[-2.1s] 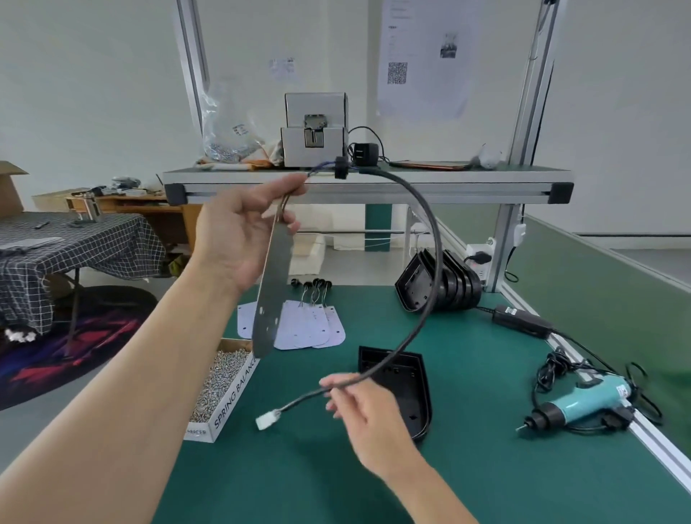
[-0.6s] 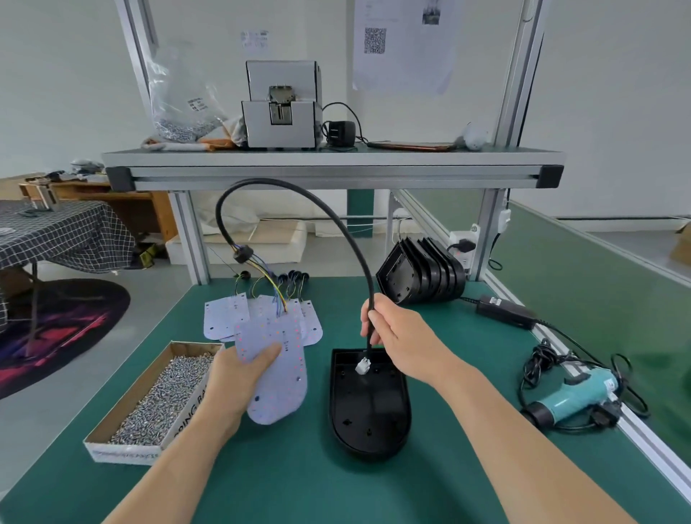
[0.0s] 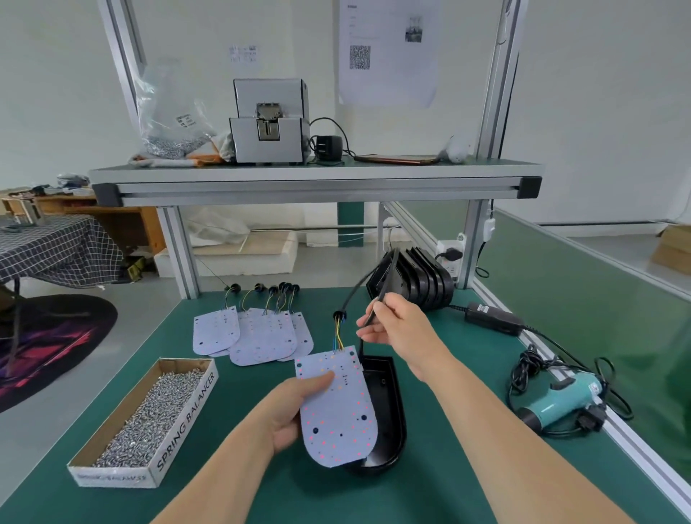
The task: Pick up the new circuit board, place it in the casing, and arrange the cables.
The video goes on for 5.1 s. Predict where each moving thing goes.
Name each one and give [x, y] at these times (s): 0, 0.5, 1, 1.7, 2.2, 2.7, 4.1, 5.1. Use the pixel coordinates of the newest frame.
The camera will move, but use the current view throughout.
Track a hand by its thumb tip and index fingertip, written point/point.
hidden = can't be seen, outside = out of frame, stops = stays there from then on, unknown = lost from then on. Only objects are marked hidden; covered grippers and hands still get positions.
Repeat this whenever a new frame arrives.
white LED circuit board with black cable: [336, 406] [327, 379] [314, 379] [302, 415] [290, 405] [279, 415] [301, 421] [310, 433]
black plastic casing: [373, 413] [370, 393] [358, 375] [347, 422] [340, 409] [330, 398] [346, 418] [339, 426]
left hand: [336, 379]/[341, 383] [322, 350]/[337, 349] [306, 349]/[321, 349] [305, 379]/[318, 375] [291, 373]/[308, 374] [274, 377]/[297, 380] [318, 393]/[328, 389] [335, 410]/[345, 370]
right hand: [378, 305]/[369, 318] [365, 311]/[370, 322] [364, 369]/[347, 366] [373, 281]/[344, 255] [347, 294]/[348, 300] [342, 323]/[340, 313] [355, 358]/[351, 331] [359, 372]/[356, 371]

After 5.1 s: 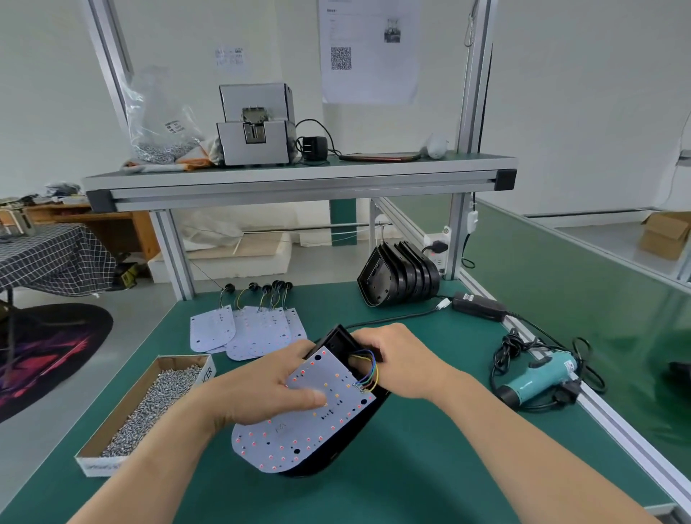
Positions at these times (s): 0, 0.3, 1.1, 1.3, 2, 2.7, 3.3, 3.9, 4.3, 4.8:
white LED circuit board with black cable: [303, 414] [309, 417] [322, 405] [318, 395] [322, 401] [330, 418] [336, 413] [324, 409] hidden hidden
black plastic casing: [329, 405] [333, 410] [332, 405] [322, 397] [323, 401] [329, 418] [338, 414] [320, 400] [286, 413] [296, 407]
left hand: [325, 391]/[334, 355] [335, 393]/[344, 365] [341, 391]/[348, 380] [332, 382]/[336, 374] [312, 370]/[287, 314] [324, 358]/[325, 338] [347, 377]/[329, 349] [310, 369]/[308, 351] [280, 375]/[275, 362] [276, 372]/[279, 352]
right hand: [347, 357]/[345, 356] [353, 363]/[355, 365] [352, 378]/[334, 363] [368, 337]/[353, 326] [351, 361]/[363, 363] [352, 376]/[340, 374] [363, 355]/[365, 364] [367, 367]/[345, 331] [329, 413]/[317, 389] [328, 364]/[340, 380]

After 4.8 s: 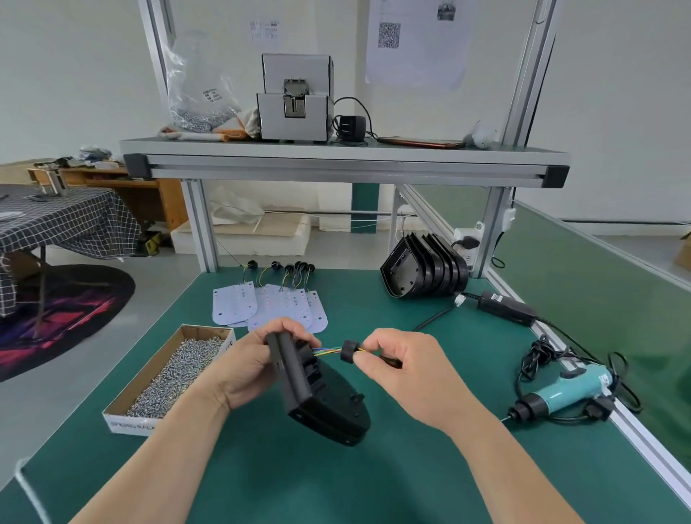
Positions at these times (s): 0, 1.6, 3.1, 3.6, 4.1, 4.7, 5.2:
white LED circuit board with black cable: hidden hidden hidden hidden [323, 365] [349, 387] [348, 385]
black plastic casing: [318, 391] [344, 367] hidden hidden [327, 359] [348, 389] [349, 386]
left hand: [300, 354]/[305, 335] [346, 335]/[367, 330] unknown
right hand: [357, 353]/[368, 370] [375, 342]/[366, 335] [370, 335]/[362, 332] [369, 339]/[367, 347] [400, 316]/[393, 324] [354, 349]/[349, 318] [354, 346]/[351, 338]

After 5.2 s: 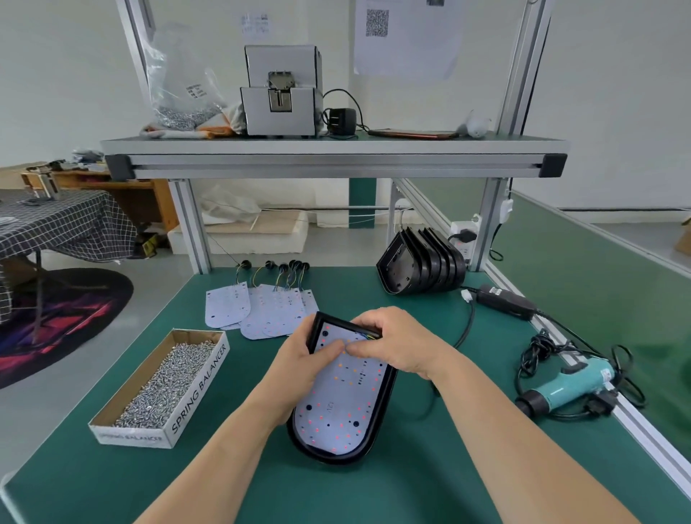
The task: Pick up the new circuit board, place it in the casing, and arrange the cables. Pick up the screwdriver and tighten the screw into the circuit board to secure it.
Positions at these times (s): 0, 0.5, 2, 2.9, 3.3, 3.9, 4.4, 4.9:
white LED circuit board with black cable: [341, 389] [349, 401] [354, 400] [349, 403] stops
black plastic casing: [342, 389] [350, 401] [356, 399] [347, 401] stops
teal electric screwdriver: [566, 388] [566, 388] [566, 388] [566, 388] [566, 388] [566, 388] [564, 391] [584, 381]
left hand: [342, 340]/[344, 324] [330, 362]/[325, 368] [181, 371]/[182, 379] [183, 385]/[176, 396] [198, 350]/[200, 351] [366, 370]/[369, 368] [366, 386]/[367, 384] [362, 382]/[365, 382]
right hand: [347, 348]/[344, 339] [381, 380]/[385, 380] [386, 391]/[388, 361] [385, 392]/[384, 362] [385, 392]/[382, 364] [386, 390]/[392, 368] [531, 373]/[586, 383] [559, 360]/[566, 364]

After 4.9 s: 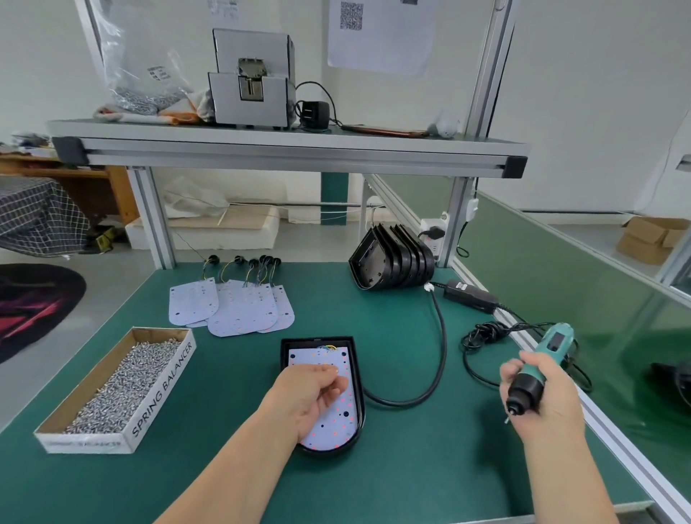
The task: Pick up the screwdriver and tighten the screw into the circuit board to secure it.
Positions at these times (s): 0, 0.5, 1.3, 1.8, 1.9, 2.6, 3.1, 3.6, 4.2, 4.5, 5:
teal electric screwdriver: [540, 367] [466, 338] [423, 290] [419, 288] [418, 288] [417, 296] [425, 313] [444, 308] [425, 279] [409, 290] [406, 289]
small silver screw: hidden hidden [339, 367] [335, 367] [334, 367] [335, 370] [322, 354] [333, 350] [358, 352] [357, 363] [357, 362]
left hand: [335, 375]/[337, 375] [341, 372]/[344, 373] [340, 379]/[343, 380] [337, 378]/[341, 377] [337, 378]/[341, 375] [337, 378]/[340, 376] [316, 358]/[319, 357] [270, 356]/[277, 370] [324, 361]/[306, 365] [325, 369]/[316, 372] [324, 366]/[312, 372]
right hand: [519, 348]/[525, 352] [462, 306]/[452, 293] [399, 271]/[411, 274] [393, 274]/[400, 281] [393, 275]/[400, 285] [391, 281]/[396, 287] [404, 288]/[412, 293] [419, 283]/[435, 285] [401, 263]/[411, 274] [383, 278]/[389, 292] [381, 278]/[388, 292]

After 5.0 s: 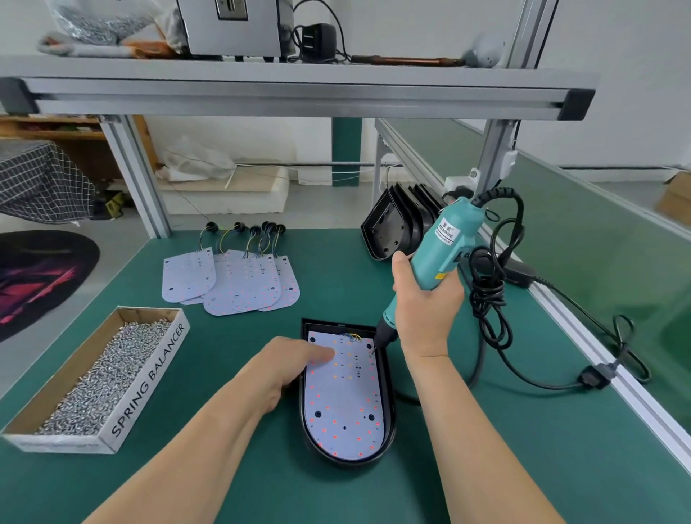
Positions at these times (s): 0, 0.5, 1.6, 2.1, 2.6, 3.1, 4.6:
teal electric screwdriver: [432, 268] [416, 266] [512, 322] [509, 365] [521, 374] [537, 384] [457, 326]
small silver screw: hidden hidden hidden hidden [333, 427] [343, 444] [360, 435]
left hand: [333, 352]/[320, 357] [334, 353]/[322, 356] [321, 336]/[295, 359] [280, 397]/[288, 400] [328, 444]/[337, 441] [348, 456]/[352, 460] [325, 342]/[299, 382]
right hand: [400, 253]/[408, 269] [384, 254]/[398, 272] [504, 280]/[498, 301] [488, 324]/[497, 344] [498, 333]/[490, 357] [506, 340]/[501, 367] [427, 303]/[429, 313]

